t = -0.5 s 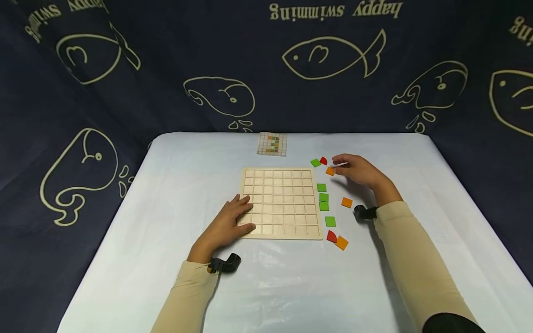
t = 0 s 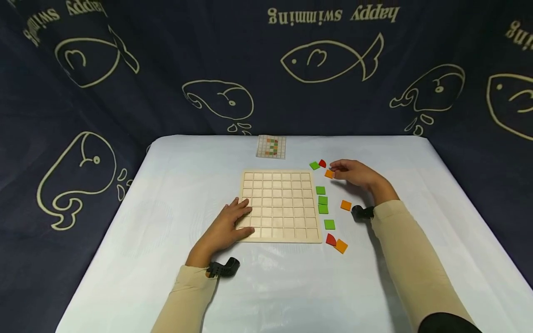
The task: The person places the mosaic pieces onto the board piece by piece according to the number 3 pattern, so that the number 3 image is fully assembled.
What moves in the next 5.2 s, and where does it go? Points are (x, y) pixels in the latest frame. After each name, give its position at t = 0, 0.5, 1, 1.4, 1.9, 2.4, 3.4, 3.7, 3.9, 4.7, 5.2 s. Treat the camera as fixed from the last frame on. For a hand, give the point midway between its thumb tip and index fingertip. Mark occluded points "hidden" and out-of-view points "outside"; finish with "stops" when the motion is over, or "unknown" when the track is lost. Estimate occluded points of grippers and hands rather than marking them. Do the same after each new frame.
orange square tile: (329, 174) (329, 174) (330, 174) (330, 175) (330, 174) (330, 174) (328, 176) (327, 176) (327, 177) (323, 170) (303, 169)
right hand: (332, 170) (332, 172) (332, 173) (331, 174) (332, 175) (331, 175) (329, 176) (329, 177) (329, 177) (325, 169) (304, 168)

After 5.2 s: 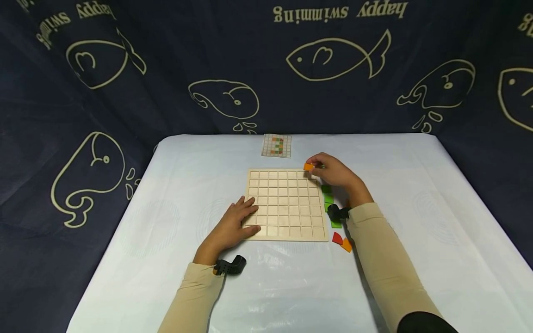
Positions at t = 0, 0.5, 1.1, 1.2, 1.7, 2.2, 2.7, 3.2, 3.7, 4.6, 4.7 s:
orange square tile: (309, 167) (289, 170) (274, 177) (274, 178) (273, 181) stops
right hand: (310, 167) (290, 171) (275, 177) (274, 179) (273, 183) (272, 184) (273, 181) (280, 172) (303, 160) (320, 159) (321, 160)

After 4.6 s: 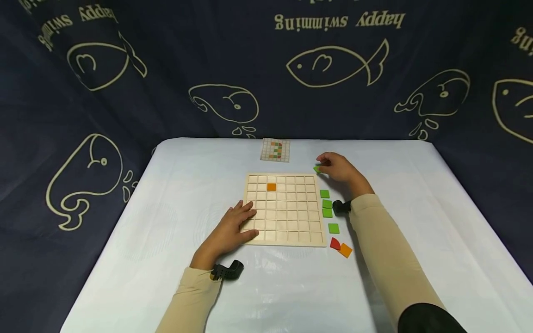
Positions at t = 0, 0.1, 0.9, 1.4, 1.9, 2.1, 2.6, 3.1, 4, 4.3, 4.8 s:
green square tile: (317, 169) (318, 169) (318, 168) (317, 169) (317, 169) (316, 169) (316, 165) (309, 164) (284, 179) (282, 184) (281, 186)
right hand: (319, 164) (320, 165) (318, 168) (318, 169) (318, 169) (318, 169) (317, 164) (309, 164) (283, 181) (281, 184) (280, 186)

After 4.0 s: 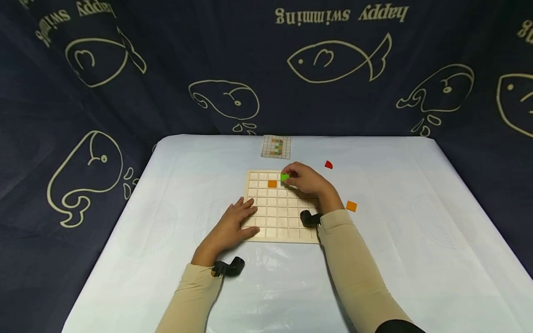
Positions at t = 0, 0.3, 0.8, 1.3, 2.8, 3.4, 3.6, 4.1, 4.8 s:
right hand: (284, 178) (282, 181) (281, 183) (281, 183) (324, 160) (329, 162) stops

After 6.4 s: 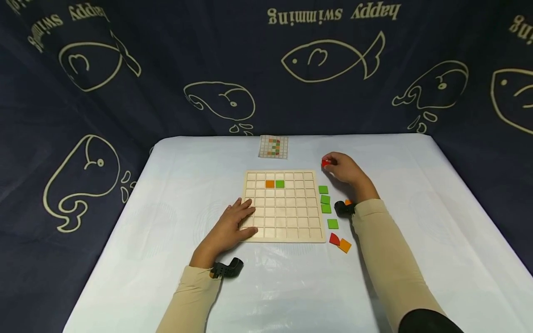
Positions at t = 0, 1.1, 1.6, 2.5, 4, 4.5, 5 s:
red quarter-circle tile: (326, 163) (302, 170) (294, 174) (290, 182) stops
right hand: (325, 163) (300, 171) (292, 176) (287, 183) (302, 178) (321, 182) (324, 186)

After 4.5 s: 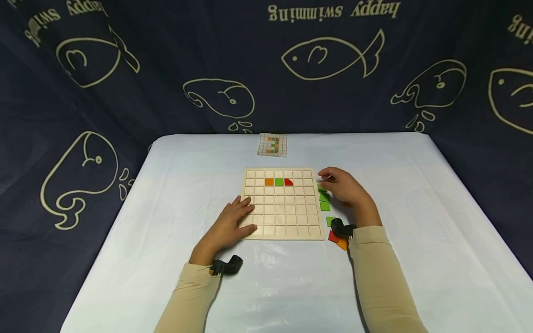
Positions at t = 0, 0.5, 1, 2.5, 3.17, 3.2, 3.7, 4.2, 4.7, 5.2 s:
green square tile: (322, 189) (322, 189) (322, 188) (323, 186) (323, 185) (322, 185) (312, 184) (297, 186) (291, 188) (289, 190)
right hand: (321, 180) (323, 184) (324, 187) (325, 186) (325, 186) (325, 186) (314, 185) (298, 186) (292, 188) (290, 190)

